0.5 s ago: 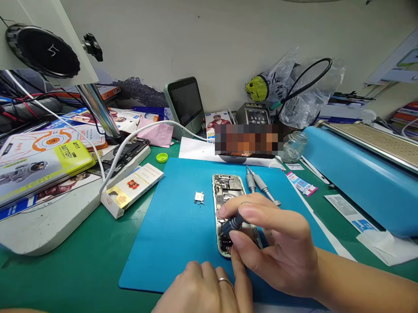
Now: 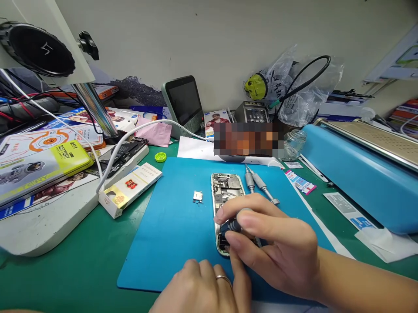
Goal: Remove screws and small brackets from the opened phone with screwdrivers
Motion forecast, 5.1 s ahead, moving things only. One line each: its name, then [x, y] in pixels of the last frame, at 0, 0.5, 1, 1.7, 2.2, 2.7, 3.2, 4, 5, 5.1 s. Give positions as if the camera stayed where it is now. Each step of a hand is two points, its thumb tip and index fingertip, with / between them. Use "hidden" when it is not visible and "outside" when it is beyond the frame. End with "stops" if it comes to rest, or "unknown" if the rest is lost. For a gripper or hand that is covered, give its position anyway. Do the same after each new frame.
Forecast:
dark blue-gray precision screwdriver: [233, 226] [230, 221] [228, 218] [231, 217] [230, 220] [228, 215] [228, 212] [226, 218] [234, 215] [237, 215]
right hand: [234, 235]/[234, 223] [229, 230]/[229, 216] [236, 225]/[236, 207] [237, 224]/[233, 202] [231, 231]/[233, 208] [228, 226]/[228, 204] [230, 221]/[228, 201] [230, 228]/[226, 205] [234, 226]/[238, 198] [234, 226]/[241, 198]

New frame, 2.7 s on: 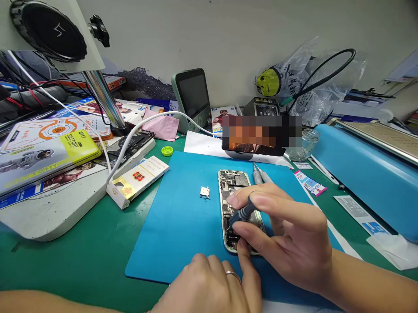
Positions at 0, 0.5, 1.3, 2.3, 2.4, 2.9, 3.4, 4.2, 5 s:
dark blue-gray precision screwdriver: [243, 213] [243, 209] [241, 216] [249, 213] [252, 213] [252, 214] [262, 210] [271, 207] [271, 198]
left hand: [228, 269]/[239, 255] [227, 266]/[234, 256] [230, 265]/[229, 270] [226, 270]/[239, 254] [226, 269]/[236, 255] [224, 270]/[236, 257] [252, 261]/[252, 259] [232, 257]/[246, 231] [232, 258]/[244, 233]
right hand: [239, 224]/[247, 201] [242, 218]/[248, 198] [242, 226]/[247, 202] [245, 224]/[260, 195] [245, 224]/[263, 195] [246, 222]/[261, 192] [254, 220]/[281, 187] [258, 218]/[298, 186] [260, 205]/[294, 177]

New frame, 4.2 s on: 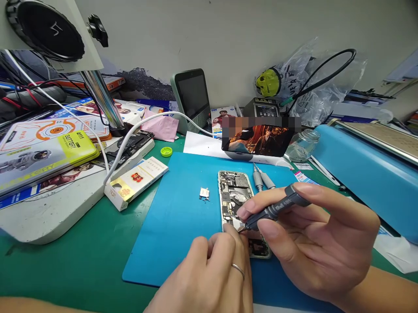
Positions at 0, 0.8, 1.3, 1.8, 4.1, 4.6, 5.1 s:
dark blue-gray precision screwdriver: [272, 210] [272, 201] [272, 217] [272, 219] hidden hidden [272, 237]
right hand: [259, 220]/[301, 189] [260, 208]/[296, 180] [259, 225]/[300, 197] [261, 228]/[300, 202] unknown

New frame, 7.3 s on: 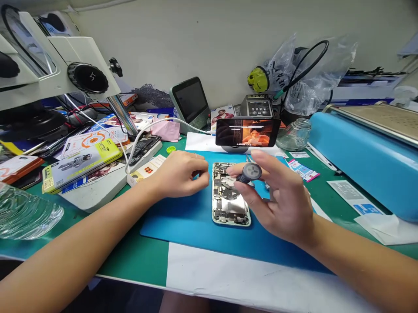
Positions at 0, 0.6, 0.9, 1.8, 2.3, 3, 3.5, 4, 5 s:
dark blue-gray precision screwdriver: [247, 174] [247, 172] [236, 186] [275, 169] [272, 175] [269, 170] stops
light gray precision screwdriver: [259, 171] [259, 171] [259, 171] [259, 171] [259, 171] [259, 171] [259, 172] [263, 177] [316, 163]
left hand: [209, 172]/[197, 181] [210, 185]/[197, 190] [214, 194]/[197, 197] [212, 184]/[214, 171] [217, 188]/[218, 175] [221, 186]/[222, 174] [223, 185]/[223, 175] [219, 183]/[218, 173] [224, 177]/[213, 177]
right hand: [237, 184]/[249, 150] [234, 180]/[257, 198] [234, 194]/[236, 173] [279, 181]/[270, 176] [274, 184]/[267, 169] [269, 187]/[257, 184] [263, 191]/[256, 190] [273, 186]/[253, 184] [302, 164]/[317, 139]

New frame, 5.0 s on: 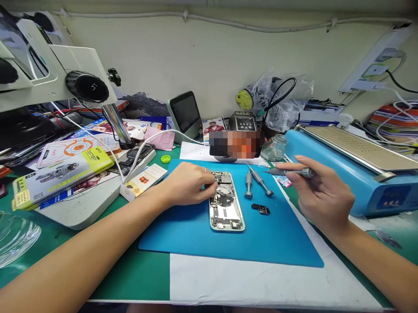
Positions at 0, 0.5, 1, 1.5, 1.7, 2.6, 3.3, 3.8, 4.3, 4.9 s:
light gray precision screwdriver: [293, 172] [277, 174] [273, 179] [271, 176] [275, 179] [228, 202] [224, 204] stops
left hand: [219, 185]/[209, 185] [236, 260]/[235, 262] [244, 258]/[256, 264] [225, 242]/[228, 234] [211, 207]/[200, 206] [205, 217]/[192, 212] [204, 218]/[195, 213] [205, 218]/[194, 213] stops
right hand: [282, 173]/[293, 154] [272, 174]/[281, 154] [269, 178]/[274, 164] [266, 185]/[272, 161] [262, 188]/[283, 154] [229, 213]/[228, 186] [228, 216]/[224, 189] stops

